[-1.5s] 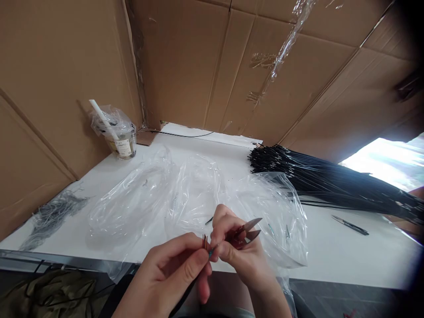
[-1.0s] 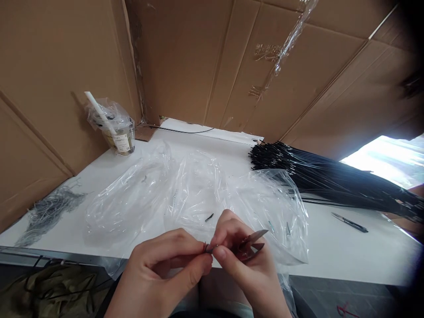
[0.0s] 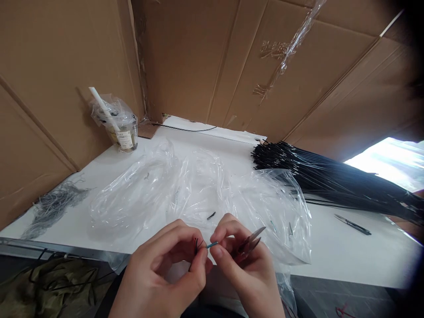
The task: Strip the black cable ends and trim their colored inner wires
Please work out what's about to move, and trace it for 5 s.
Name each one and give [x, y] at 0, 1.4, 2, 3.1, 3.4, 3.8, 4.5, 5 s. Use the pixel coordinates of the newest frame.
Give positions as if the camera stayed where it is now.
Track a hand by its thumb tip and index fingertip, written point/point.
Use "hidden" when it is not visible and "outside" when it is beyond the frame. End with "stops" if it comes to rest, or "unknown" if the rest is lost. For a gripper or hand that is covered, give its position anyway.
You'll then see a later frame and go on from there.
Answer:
black cable with stripped colored wires: [198, 251] [203, 238] [194, 253] [212, 245] [204, 238] [187, 248] [205, 240] [208, 253]
red-handled thread snips: [248, 244] [247, 244] [244, 243] [255, 276] [235, 267] [253, 248] [245, 253] [252, 257]
left hand: [207, 248]/[205, 261] [207, 235]/[209, 245] [207, 240]/[216, 244] [212, 248]/[220, 258] [204, 237]/[208, 246] [198, 236]/[207, 246] [208, 241]/[206, 257] [213, 254]/[207, 265]
right hand: [206, 243]/[209, 248] [211, 233]/[214, 239] [216, 233]/[219, 247] [221, 240]/[221, 258] [214, 241]/[211, 251] [213, 238]/[217, 238] [216, 238]/[212, 243] [214, 248]/[214, 257]

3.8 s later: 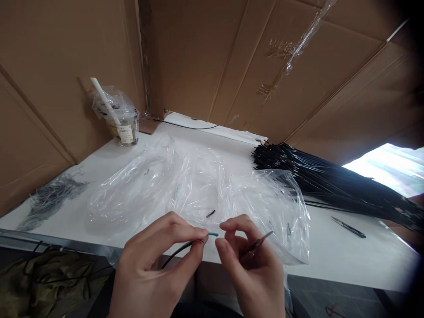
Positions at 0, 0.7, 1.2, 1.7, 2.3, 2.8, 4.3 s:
black cable with stripped colored wires: [189, 245] [207, 237] [210, 250] [209, 255] [203, 248] [196, 270] [224, 264]
red-handled thread snips: [255, 246] [248, 251] [255, 256] [251, 263] [247, 300] outside [282, 270]
left hand: [200, 233]/[210, 244] [210, 239]/[208, 254] [215, 251]/[209, 262] [219, 258]/[211, 268] [221, 245]/[216, 251] [218, 243]/[206, 248] [223, 260]/[227, 296]
right hand: [215, 235]/[219, 235] [218, 236]/[214, 241] [216, 245]/[217, 254] [213, 252]/[216, 264] [225, 250]/[218, 256] [214, 283]/[208, 293] [232, 258]/[239, 267]

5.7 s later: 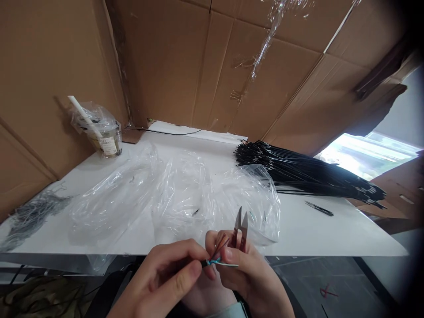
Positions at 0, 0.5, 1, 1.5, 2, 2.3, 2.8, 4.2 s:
black cable with stripped colored wires: [204, 263] [198, 261] [194, 252] [190, 249] [189, 248] [189, 236] [172, 227] [184, 257]
red-handled thread snips: [240, 231] [246, 245] [237, 240] [231, 243] [242, 248] [235, 220] [206, 279] [242, 278]
left hand: [198, 263]/[205, 257] [197, 250]/[192, 295] [192, 257]/[204, 246] [184, 238]/[189, 251] [182, 240]/[186, 250] [192, 234]/[203, 237] [173, 221]/[181, 238] unknown
right hand: [220, 252]/[219, 265] [207, 238]/[207, 255] [204, 236]/[217, 264] [199, 242]/[197, 259] [203, 237]/[203, 263] [206, 218]/[204, 233] [178, 247]/[171, 248] [209, 243]/[202, 250]

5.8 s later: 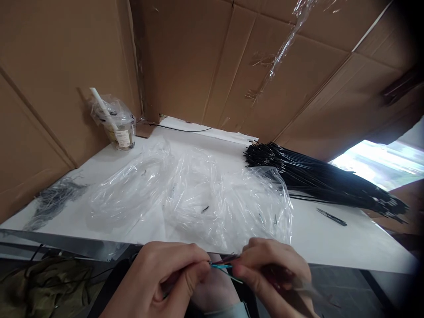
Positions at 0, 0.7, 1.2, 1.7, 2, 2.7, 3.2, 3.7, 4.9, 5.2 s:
black cable with stripped colored wires: [210, 265] [201, 232] [194, 228] [190, 231] [189, 225] [198, 236] [203, 237] [215, 227] [206, 232] [207, 236]
red-handled thread snips: [301, 287] [246, 233] [232, 230] [225, 233] [213, 247] [229, 223] [235, 219] [247, 218] [224, 243] [222, 241]
left hand: [203, 256]/[205, 289] [196, 238]/[213, 233] [185, 229]/[191, 201] [181, 235]/[202, 237] [177, 233]/[200, 227] [188, 219]/[198, 218] [193, 217]/[195, 222] [214, 227]/[206, 203] [201, 234]/[222, 230] [193, 248]/[206, 226]
right hand: [231, 265]/[237, 280] [209, 235]/[209, 237] [198, 222]/[196, 227] [197, 225]/[192, 228] [191, 231]/[191, 231] [207, 213]/[198, 221] [213, 209]/[208, 219] [219, 210]/[214, 213] [212, 247]/[218, 261] [216, 250]/[220, 262]

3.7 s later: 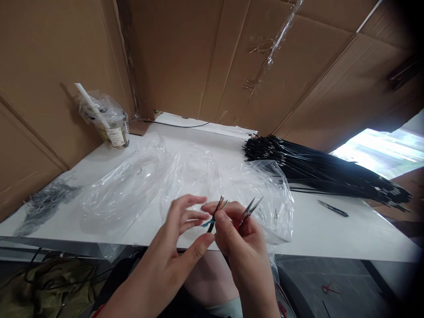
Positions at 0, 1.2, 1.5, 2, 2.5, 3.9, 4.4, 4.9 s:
black cable with stripped colored wires: [211, 227] [201, 234] [203, 236] [202, 228] [238, 228] [251, 223] [229, 219] [232, 223]
red-handled thread snips: [244, 216] [222, 242] [220, 241] [220, 236] [251, 241] [298, 211] [283, 242] [263, 235]
left hand: [210, 227]/[202, 201] [195, 235]/[218, 230] [188, 249]/[202, 226] [194, 234]/[205, 249] [240, 229]/[241, 247] [260, 224]/[243, 249] [237, 222]/[233, 240] [240, 224]/[235, 245]
right hand: [214, 209]/[209, 212] [209, 248]/[215, 262] [213, 249]/[217, 262] [209, 242]/[214, 252] [236, 241]/[248, 253] [263, 206]/[257, 216] [240, 222]/[242, 220] [236, 224]/[240, 228]

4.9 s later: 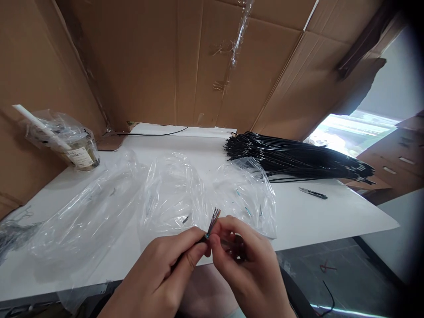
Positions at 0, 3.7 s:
black cable with stripped colored wires: [203, 240] [282, 254]
black cable with stripped colored wires: [160, 135] outside
left hand: [209, 241]/[209, 265] [338, 270]/[307, 276]

